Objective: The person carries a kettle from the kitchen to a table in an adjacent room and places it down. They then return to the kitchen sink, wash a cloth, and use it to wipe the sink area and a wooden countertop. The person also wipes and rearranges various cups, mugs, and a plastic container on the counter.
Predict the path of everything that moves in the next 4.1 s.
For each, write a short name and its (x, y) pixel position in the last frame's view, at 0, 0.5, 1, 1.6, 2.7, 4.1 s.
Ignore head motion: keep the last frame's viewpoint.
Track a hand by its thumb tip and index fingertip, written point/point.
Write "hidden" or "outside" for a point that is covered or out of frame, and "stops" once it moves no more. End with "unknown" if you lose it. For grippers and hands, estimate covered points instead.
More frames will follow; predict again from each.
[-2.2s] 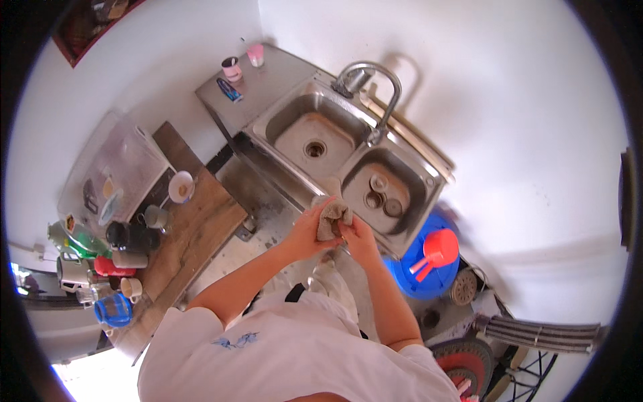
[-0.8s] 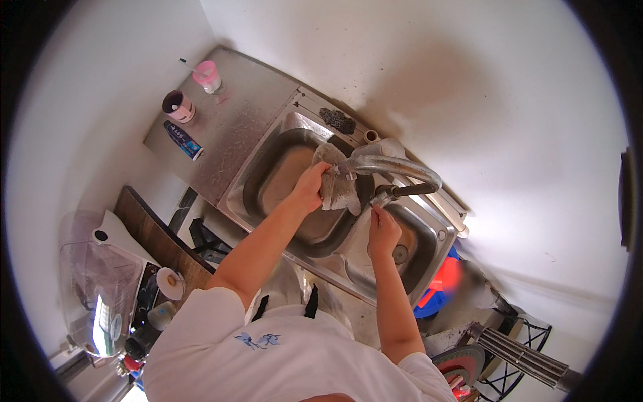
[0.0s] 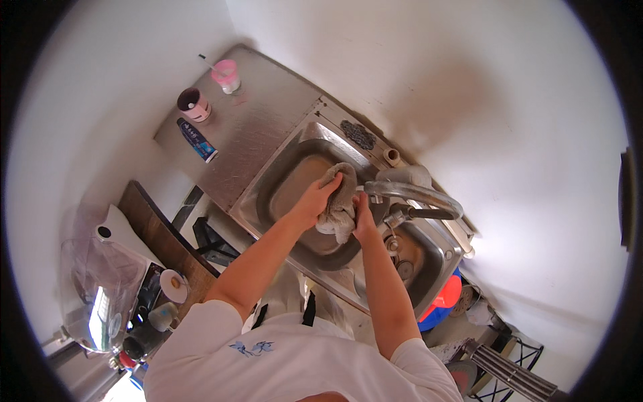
gray dishcloth: (340, 203) (339, 189) (343, 192) (346, 209) (344, 190) (342, 202)
left hand: (343, 175)/(348, 180) (328, 179)/(338, 184) (333, 174)/(346, 183) (334, 187)/(335, 193) (333, 182)/(344, 183) (331, 193)/(336, 203)
right hand: (362, 193)/(350, 189) (335, 183)/(347, 173) (334, 186)/(338, 193) (360, 174)/(364, 182) (321, 206)/(337, 185) (362, 197)/(363, 183)

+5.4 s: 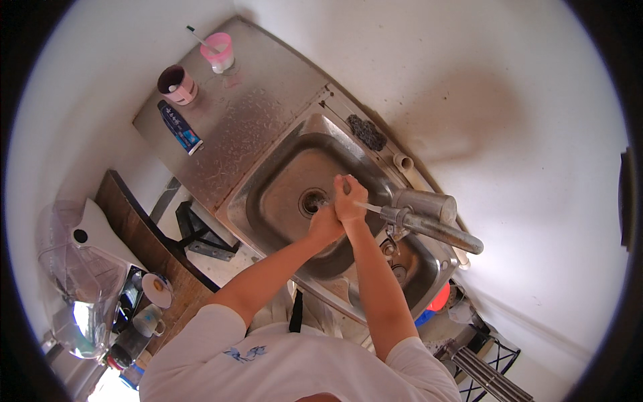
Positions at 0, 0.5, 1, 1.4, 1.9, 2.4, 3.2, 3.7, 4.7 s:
gray dishcloth: (336, 203) (343, 203) (346, 210) (347, 216) (334, 219) (317, 234) (230, 221) (239, 160) (250, 115)
dark blue toothpaste tube: (180, 127) (180, 127) (180, 127) (180, 127) (180, 127) (180, 127) (180, 127) (180, 127) (194, 106)
left hand: (353, 223)/(342, 204) (348, 195)/(354, 206) (345, 194)/(363, 202) (353, 214)/(359, 220) (351, 232)/(340, 226) (304, 237)/(290, 222) (213, 224)/(210, 201) (203, 198)/(190, 188) (211, 114)/(199, 101)
right hand: (336, 177)/(341, 180) (365, 192)/(355, 183) (362, 198)/(354, 182) (344, 195)/(350, 195) (325, 198)/(331, 197) (354, 211)/(344, 212) (283, 216)/(283, 211) (234, 167)/(250, 137) (242, 144)/(252, 117)

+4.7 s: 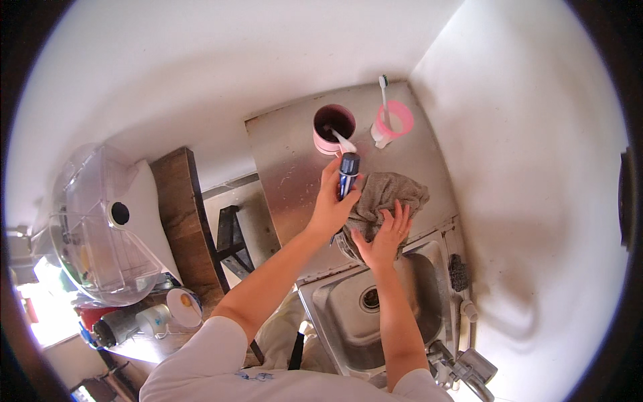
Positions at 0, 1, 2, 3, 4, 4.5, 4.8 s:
gray dishcloth: (382, 206) (305, 150) (357, 224) (399, 202) (413, 164) (377, 231) (328, 279)
dark blue toothpaste tube: (348, 176) (248, 178) (292, 177) (318, 189) stops
pink mug with dark interior: (334, 129) (250, 121) (299, 119) stops
translucent pink cup with toothbrush: (392, 124) (392, 124) (392, 124) (392, 120) (395, 130) (394, 138) (394, 138)
left hand: (354, 189)/(348, 165) (261, 174)/(261, 164) (299, 168)/(296, 154) (383, 139)/(370, 129) (377, 140)/(375, 149) (365, 158)/(357, 145) (335, 300)/(340, 287)
right hand: (357, 228)/(383, 210) (291, 158)/(289, 130) (348, 248)/(356, 224) (385, 211)/(396, 191) (411, 161)/(420, 144) (355, 248)/(371, 228) (305, 302)/(321, 282)

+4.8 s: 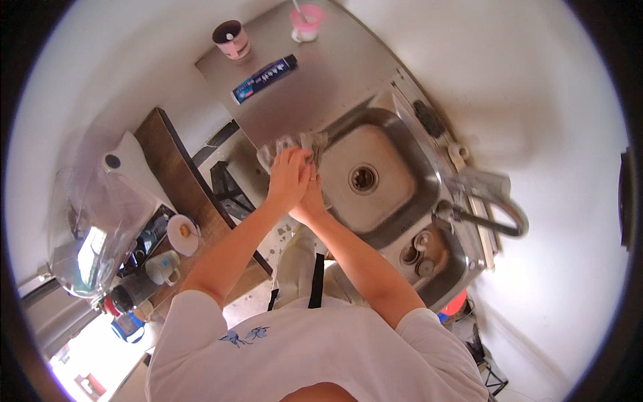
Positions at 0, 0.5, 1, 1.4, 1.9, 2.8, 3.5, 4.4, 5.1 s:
gray dishcloth: (294, 153) (384, 274) (338, 239) (237, 259) (211, 208) (203, 287) (183, 149) (227, 218) (365, 266)
white bowl with spoon: (183, 234) (183, 234) (183, 234) (189, 231) (191, 284) (187, 329) (189, 261) (184, 252) (183, 252)
left hand: (305, 166)/(305, 151) (373, 291)/(385, 285) (298, 253)/(291, 240) (205, 238)/(196, 233) (215, 289)/(205, 273) (213, 332)/(204, 323) (216, 273)/(204, 260) (208, 259)/(209, 254) (362, 264)/(367, 239)
right hand: (287, 191)/(292, 162) (376, 297)/(382, 280) (344, 252)/(345, 238) (256, 276)/(243, 259) (213, 227)/(205, 203) (224, 306)/(211, 301) (183, 165)/(172, 156) (243, 225)/(237, 214) (372, 269)/(403, 235)

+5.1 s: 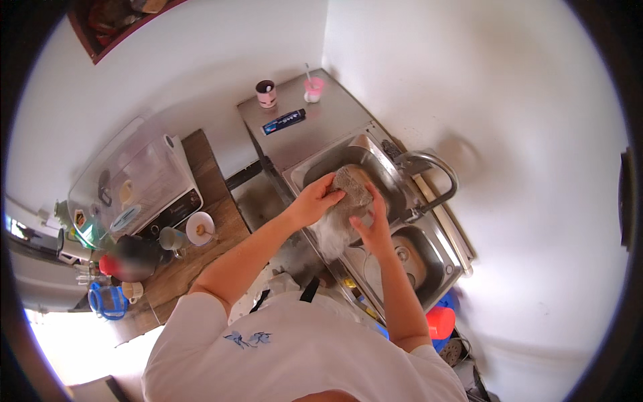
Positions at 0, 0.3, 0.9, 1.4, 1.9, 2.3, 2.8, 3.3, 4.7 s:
gray dishcloth: (345, 206) (367, 176) (385, 189) (362, 211) (369, 201) (345, 205) (344, 205) (373, 196) (335, 210)
left hand: (341, 191)/(345, 179) (353, 163)/(351, 155) (387, 214)/(387, 186) (377, 179)/(386, 187) (373, 213)/(365, 215) (370, 207)/(361, 207) (372, 195)/(365, 203) (368, 199)/(366, 194) (373, 205)/(369, 209)
right hand: (351, 216)/(370, 189) (376, 182)/(377, 176) (394, 162)/(394, 164) (398, 174)/(391, 160) (376, 162)/(372, 181) (378, 182)/(380, 188) (371, 201)/(369, 185) (377, 203)/(380, 195) (373, 211)/(373, 195)

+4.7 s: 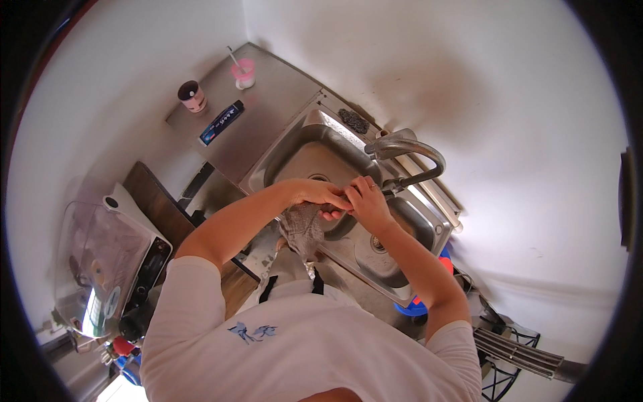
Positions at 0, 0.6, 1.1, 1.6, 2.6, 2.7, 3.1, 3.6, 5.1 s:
gray dishcloth: (307, 223) (347, 187) (341, 195) (334, 207) (338, 204) (339, 203) (347, 210) (353, 211) (310, 233)
left hand: (349, 210)/(345, 213) (334, 180)/(336, 174) (337, 189)/(337, 182) (349, 196)/(349, 210) (339, 181)/(339, 173) (342, 181)/(341, 173) (336, 204)/(339, 191) (361, 225)/(347, 227) (269, 253)/(272, 247)
right hand: (349, 208)/(345, 192) (340, 199)/(350, 203) (344, 192)/(351, 200) (350, 210)/(349, 183) (335, 189)/(339, 199) (340, 187)/(343, 198) (354, 198)/(350, 199) (365, 205)/(359, 194) (343, 216)/(339, 198)

